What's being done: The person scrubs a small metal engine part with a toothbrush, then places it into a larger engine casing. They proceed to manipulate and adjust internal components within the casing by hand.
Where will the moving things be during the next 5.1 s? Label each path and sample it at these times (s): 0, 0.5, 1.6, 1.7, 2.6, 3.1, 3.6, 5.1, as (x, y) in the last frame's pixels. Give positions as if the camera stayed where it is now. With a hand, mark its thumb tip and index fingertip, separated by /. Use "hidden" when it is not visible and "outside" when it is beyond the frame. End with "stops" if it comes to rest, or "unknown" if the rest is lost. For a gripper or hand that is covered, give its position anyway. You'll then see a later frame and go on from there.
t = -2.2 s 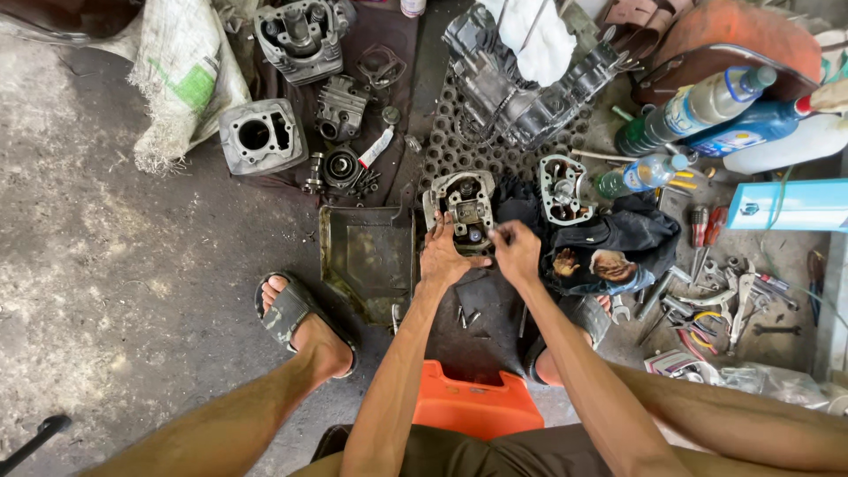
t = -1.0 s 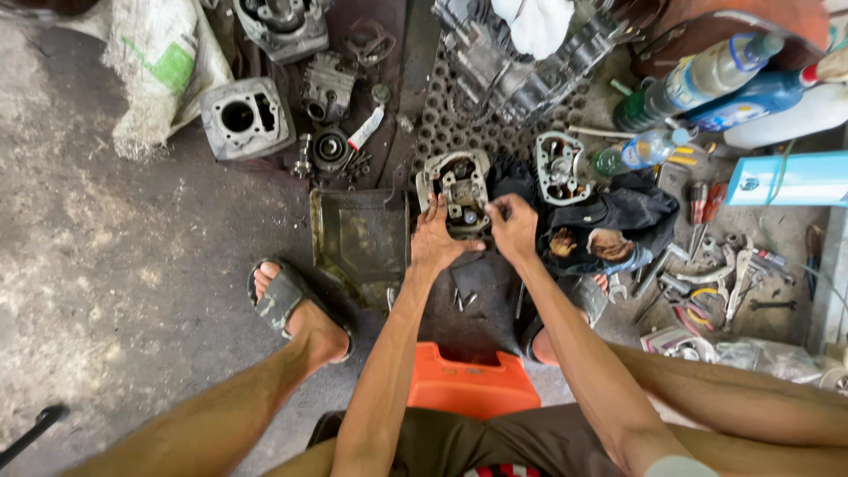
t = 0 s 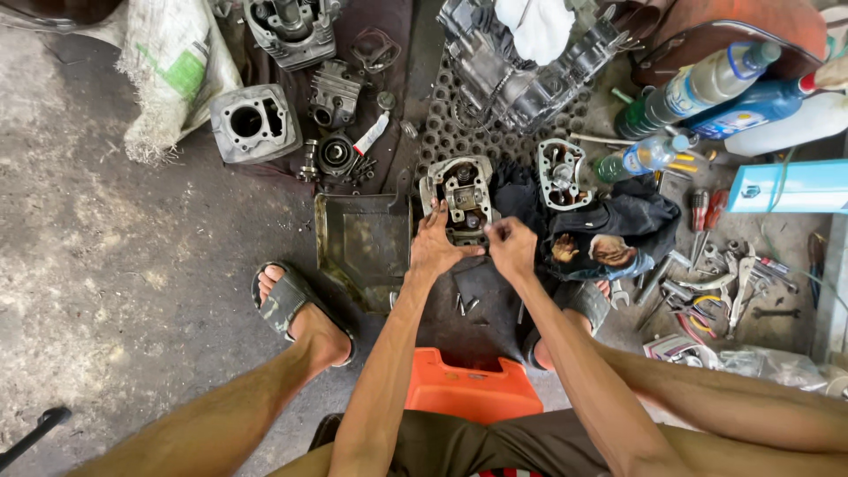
small folded piece of dark sandpaper: (493, 229) (498, 224) (492, 223) (491, 229) (506, 226) (490, 228) (503, 216) (433, 230)
left hand: (487, 251)/(445, 200) (486, 250)/(445, 200) (487, 248)/(445, 199) (486, 250)/(445, 200) (400, 208)/(400, 201) (452, 222)/(445, 213) (468, 226)/(427, 226) (413, 216)/(403, 201)
right hand: (487, 228)/(492, 228) (492, 219)/(495, 219) (491, 230)/(488, 224) (492, 235)/(482, 232) (506, 227)/(500, 219) (478, 230)/(486, 221) (492, 215)/(495, 208) (428, 228)/(432, 227)

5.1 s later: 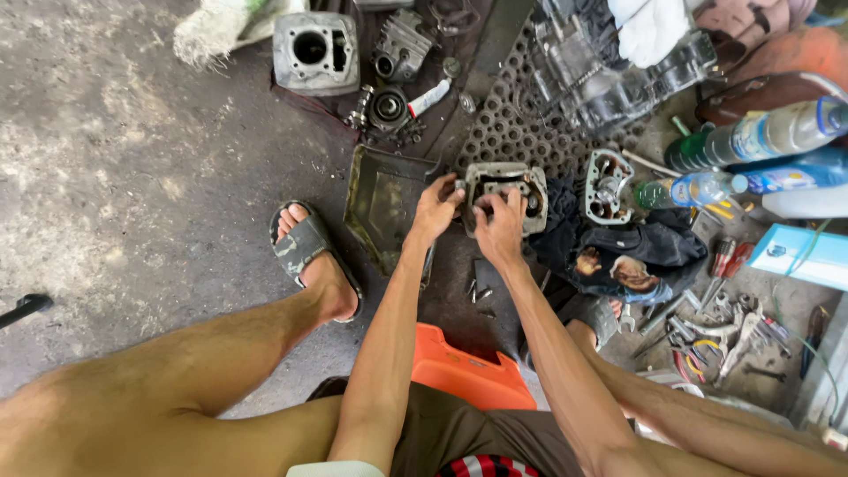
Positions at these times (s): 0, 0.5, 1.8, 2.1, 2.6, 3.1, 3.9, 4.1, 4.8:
small folded piece of dark sandpaper: (482, 209) (482, 203) (478, 188) (478, 184) (478, 193) (479, 204) (476, 188) (477, 203) (477, 205)
right hand: (478, 206)/(483, 206) (474, 203)/(481, 202) (473, 183)/(480, 184) (473, 179)/(480, 180) (474, 194)/(483, 194) (476, 200)/(479, 203) (472, 186)/(481, 189) (474, 199)/(479, 201) (473, 200)/(479, 202)

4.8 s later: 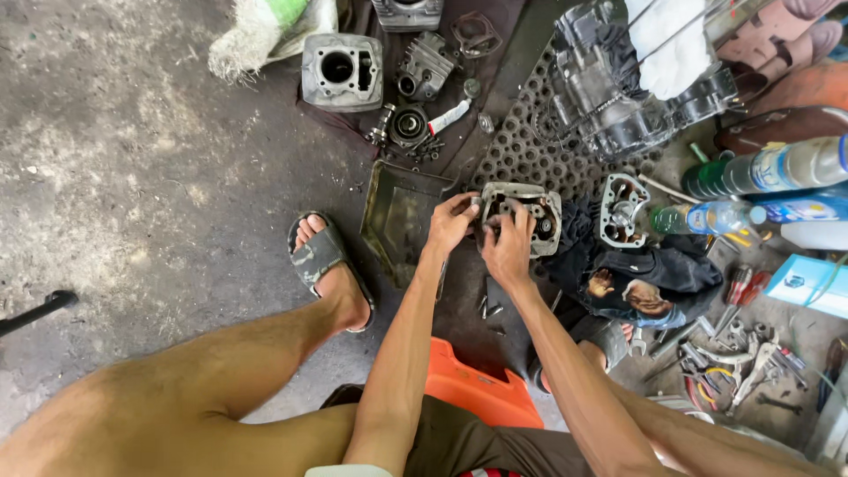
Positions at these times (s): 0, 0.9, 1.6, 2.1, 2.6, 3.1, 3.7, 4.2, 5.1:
right hand: (487, 224)/(494, 226) (487, 212)/(494, 214) (490, 217)/(494, 220) (492, 234)/(499, 234) (488, 211)/(496, 214) (481, 220)/(489, 221) (486, 212)/(494, 211) (493, 218)/(496, 220) (493, 207)/(498, 215)

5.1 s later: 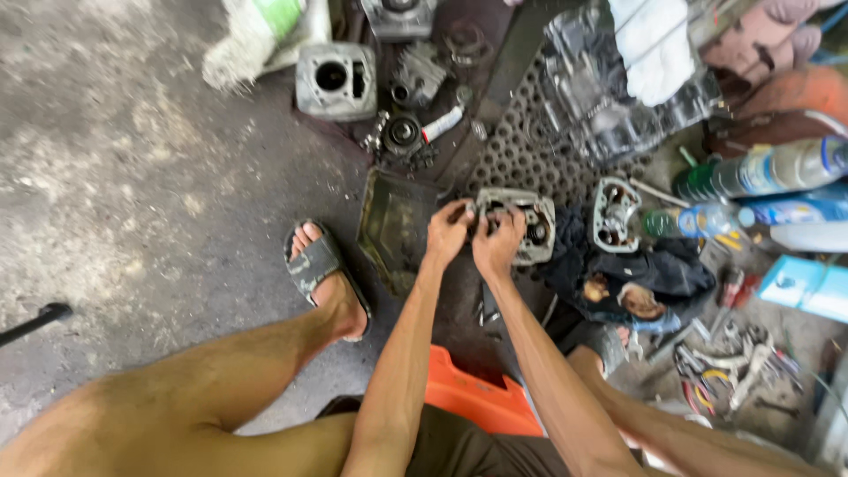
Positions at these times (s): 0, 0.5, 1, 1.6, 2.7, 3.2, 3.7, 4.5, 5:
small folded piece of dark sandpaper: (489, 221) (513, 201) (506, 203) (498, 205) (494, 196) (503, 198) (513, 188) (502, 198) (496, 196)
right hand: (486, 215)/(490, 222) (509, 196)/(512, 197) (495, 203)/(495, 194) (493, 208)/(494, 201) (489, 201)/(486, 194) (495, 201)/(493, 193) (503, 194)/(503, 189) (492, 203)/(494, 195) (488, 200)/(490, 194)

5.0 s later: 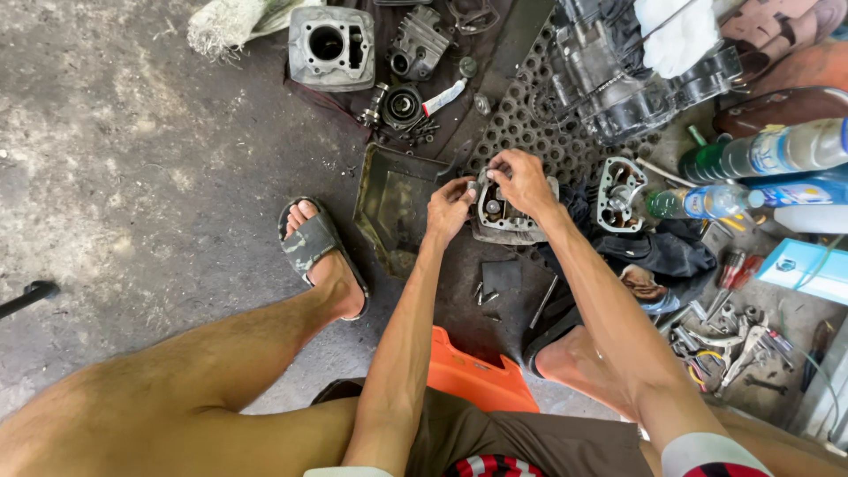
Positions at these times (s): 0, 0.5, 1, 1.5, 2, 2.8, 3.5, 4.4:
grey metal cylinder head: (513, 207) (514, 209) (514, 210) (516, 208) (530, 209) (518, 204) stops
small folded piece of dark sandpaper: (498, 170) (502, 173) (500, 171) (501, 177) (529, 183) (519, 224) (542, 218) (533, 203)
left hand: (473, 192)/(474, 179) (473, 193)/(474, 181) (473, 194)/(474, 182) (498, 178)/(501, 165) (524, 184)/(526, 169) (479, 206)/(470, 191) (481, 208)/(468, 189) (490, 187)/(484, 183)
right hand: (490, 174)/(491, 168) (491, 175)/(492, 169) (490, 181)/(489, 174) (509, 177)/(509, 168) (536, 191)/(542, 175) (507, 222)/(517, 222) (533, 212)/(538, 211) (521, 197)/(530, 193)

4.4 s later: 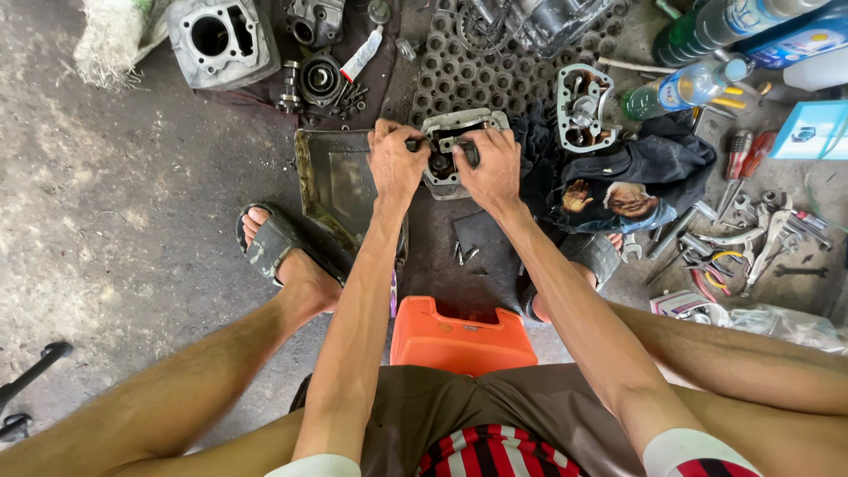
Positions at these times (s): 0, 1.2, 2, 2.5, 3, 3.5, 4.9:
small folded piece of dark sandpaper: (469, 152) (439, 155) (435, 144) (435, 138) (420, 140) stops
right hand: (455, 150)/(463, 142) (428, 148)/(429, 146) (438, 152)/(440, 144) (440, 135)/(436, 135) (474, 142)/(477, 137) stops

